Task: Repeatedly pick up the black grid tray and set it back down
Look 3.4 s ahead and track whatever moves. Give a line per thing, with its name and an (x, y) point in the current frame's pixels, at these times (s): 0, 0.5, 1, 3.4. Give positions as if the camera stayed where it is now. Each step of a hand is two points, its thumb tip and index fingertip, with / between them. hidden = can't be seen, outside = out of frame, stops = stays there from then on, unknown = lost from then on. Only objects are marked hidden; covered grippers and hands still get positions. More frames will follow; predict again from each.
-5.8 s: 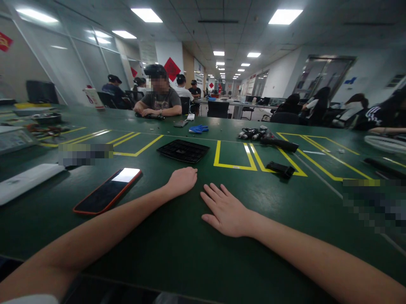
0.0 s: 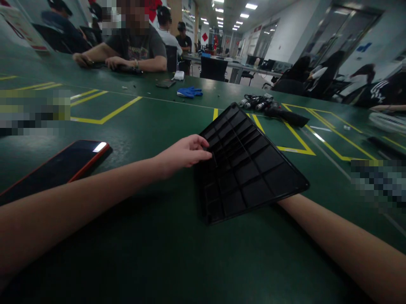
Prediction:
black grid tray: (244, 165) (231, 145) hidden (172, 122)
small black plastic stand piece: hidden hidden (284, 142) (257, 144)
left hand: (210, 157)/(208, 150) (210, 146)/(201, 140) unknown

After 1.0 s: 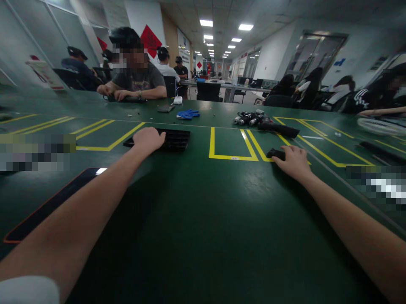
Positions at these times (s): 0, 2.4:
small black plastic stand piece: (279, 155) (253, 159)
right hand: (273, 157)/(279, 149) (251, 163)/(252, 155)

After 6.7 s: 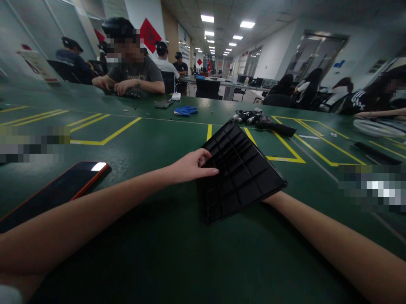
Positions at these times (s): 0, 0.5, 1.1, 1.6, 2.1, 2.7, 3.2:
black grid tray: (237, 172) (227, 161) (167, 138) (161, 138) (161, 138) (168, 138) (176, 141)
left hand: (217, 174)/(212, 160) (208, 164)/(201, 150) (170, 132)/(165, 130) (215, 171)/(221, 164) (211, 165)/(205, 161) (166, 126)/(163, 130) (178, 143)/(166, 145)

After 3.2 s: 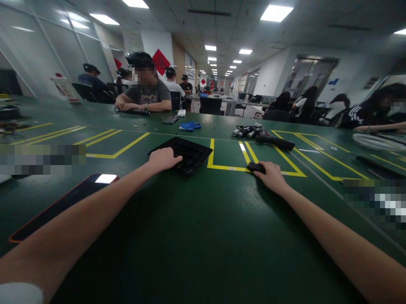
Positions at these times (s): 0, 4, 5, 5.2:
black grid tray: (182, 155) (221, 162) (167, 153) (167, 153)
left hand: (183, 157)/(173, 158) (207, 165)/(199, 161) (212, 179)/(218, 174) (227, 210)/(230, 209)
right hand: (254, 172)/(256, 164) (239, 175)/(237, 164) (231, 181)/(228, 170) (259, 167)/(262, 159)

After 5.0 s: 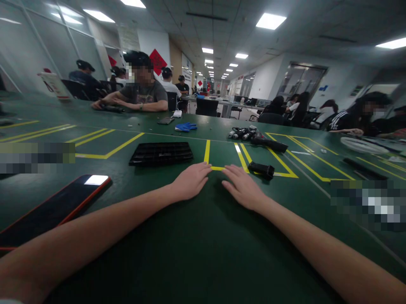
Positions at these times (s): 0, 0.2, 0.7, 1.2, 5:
black grid tray: (162, 153) (162, 153) (162, 153) (166, 153) (229, 182)
left hand: (207, 180)/(213, 174) (222, 211)/(225, 210) (199, 172)/(198, 173) (166, 142)/(161, 146) (213, 175)/(204, 183)
right hand: (226, 182)/(223, 171) (254, 168)/(257, 160) (255, 169)/(258, 163) (255, 169)/(257, 163) unknown

